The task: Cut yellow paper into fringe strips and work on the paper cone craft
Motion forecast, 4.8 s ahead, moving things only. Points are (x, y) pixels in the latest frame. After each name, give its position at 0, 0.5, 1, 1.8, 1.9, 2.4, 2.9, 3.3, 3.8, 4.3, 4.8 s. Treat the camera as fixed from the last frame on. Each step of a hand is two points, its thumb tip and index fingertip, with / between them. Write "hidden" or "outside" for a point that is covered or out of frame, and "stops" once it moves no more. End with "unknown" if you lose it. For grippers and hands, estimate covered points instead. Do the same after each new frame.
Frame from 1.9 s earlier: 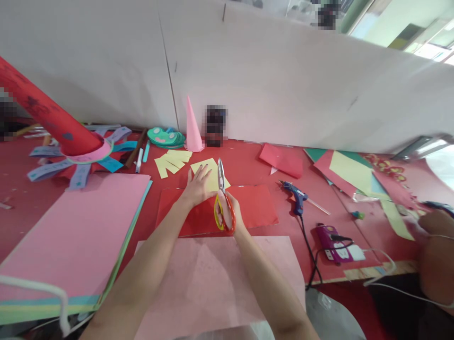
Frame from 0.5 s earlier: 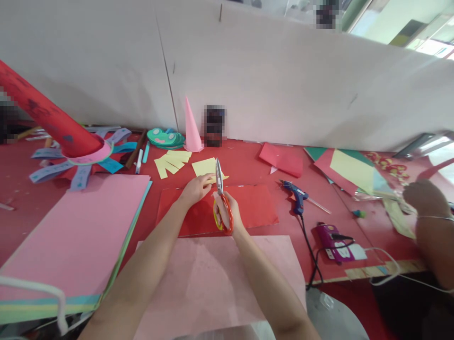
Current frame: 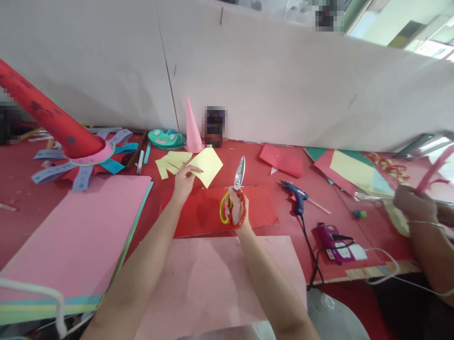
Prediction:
yellow paper sheet: (206, 165) (216, 177) (214, 172) (228, 175) (228, 174) (229, 178) (232, 182) (232, 181) (231, 181) (228, 177) (217, 134)
left hand: (193, 175)/(201, 173) (202, 180)/(204, 180) (202, 176)/(189, 161) (222, 189)/(227, 181) (223, 192)/(228, 183) (211, 183)/(219, 184) (216, 185)/(222, 187) (215, 184)/(212, 171) (214, 183)/(214, 186) (212, 182)/(212, 184) (196, 156)/(194, 158)
right hand: (229, 188)/(227, 196) (230, 189)/(226, 194) (229, 189)/(226, 193) (231, 189)/(227, 193) (232, 188)/(228, 194) (233, 188)/(228, 191) (241, 186)/(236, 187) (239, 186)/(234, 188) (238, 184)/(233, 189) (239, 183)/(233, 187) (220, 195)/(223, 183)

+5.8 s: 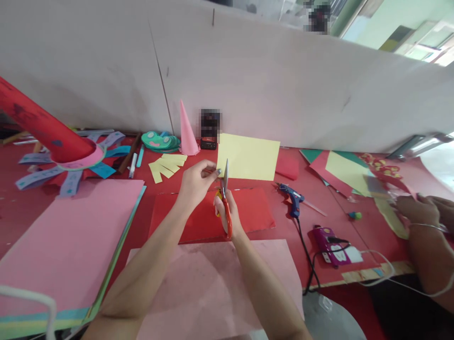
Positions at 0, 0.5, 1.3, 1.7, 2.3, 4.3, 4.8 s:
yellow paper sheet: (248, 158) (243, 154) (243, 155) (243, 154) (229, 154) (236, 162) (244, 168)
left hand: (222, 170)/(217, 171) (216, 171)/(212, 172) (216, 173)/(212, 173) (214, 173)/(211, 173) (213, 173)/(210, 173) (217, 169)/(209, 179) (221, 173)/(213, 182)

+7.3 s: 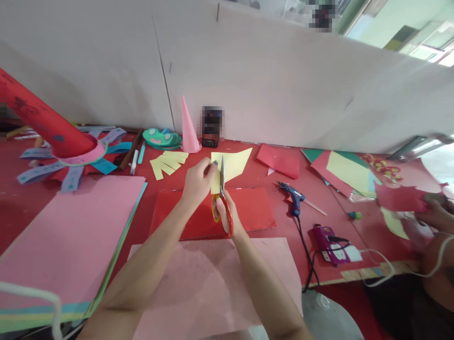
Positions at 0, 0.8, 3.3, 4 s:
yellow paper sheet: (231, 165) (239, 169) (228, 161) (222, 183)

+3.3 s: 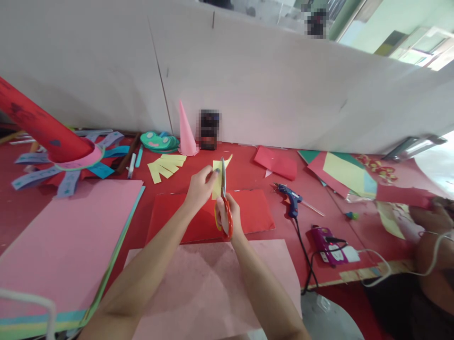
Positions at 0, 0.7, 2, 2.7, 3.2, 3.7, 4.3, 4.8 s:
scissors with red and yellow handles: (223, 196) (225, 195) (224, 195) (224, 196) (225, 196) (233, 194) stops
yellow paper sheet: (226, 164) (220, 186) (220, 186) (220, 186) (220, 186) (223, 181) (221, 167) (216, 182)
yellow paper strip: (216, 179) (210, 176) hidden (145, 170) (147, 175) stops
right hand: (217, 198)/(216, 201) (219, 194)/(217, 200) (221, 193)/(216, 200) (221, 192)/(216, 199) (221, 193)/(216, 199) (232, 189)/(228, 202) (236, 188)/(227, 195) (232, 190)/(226, 194)

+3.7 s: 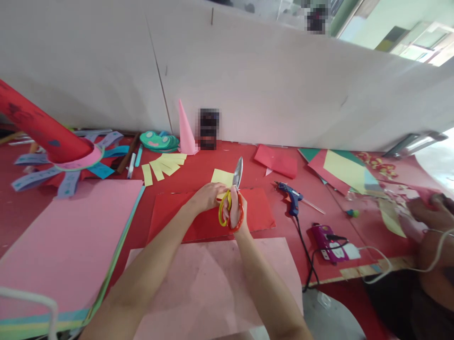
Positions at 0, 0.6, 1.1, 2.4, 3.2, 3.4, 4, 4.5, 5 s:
scissors with red and yellow handles: (233, 193) (236, 193) (235, 193) (248, 193) (250, 193) (250, 193) (250, 192) (240, 191) (223, 197)
yellow paper sheet: (223, 180) (221, 166) (216, 181) (229, 177) (230, 177) (230, 178) (230, 172) (212, 139) (219, 133)
left hand: (222, 201)/(230, 193) (208, 166)/(211, 167) (207, 178)/(209, 176) (214, 181)/(220, 177) (217, 184)/(221, 178) (217, 188)/(221, 184) (213, 181)/(209, 182) (200, 157)/(196, 161) (203, 154)/(200, 159)
right hand: (232, 188)/(228, 201) (236, 187)/(227, 194) (233, 189)/(227, 193) (243, 188)/(241, 196) (246, 188)/(244, 194) (246, 188)/(245, 195) (246, 188)/(245, 192) (229, 192)/(232, 185) (214, 200)/(215, 194)

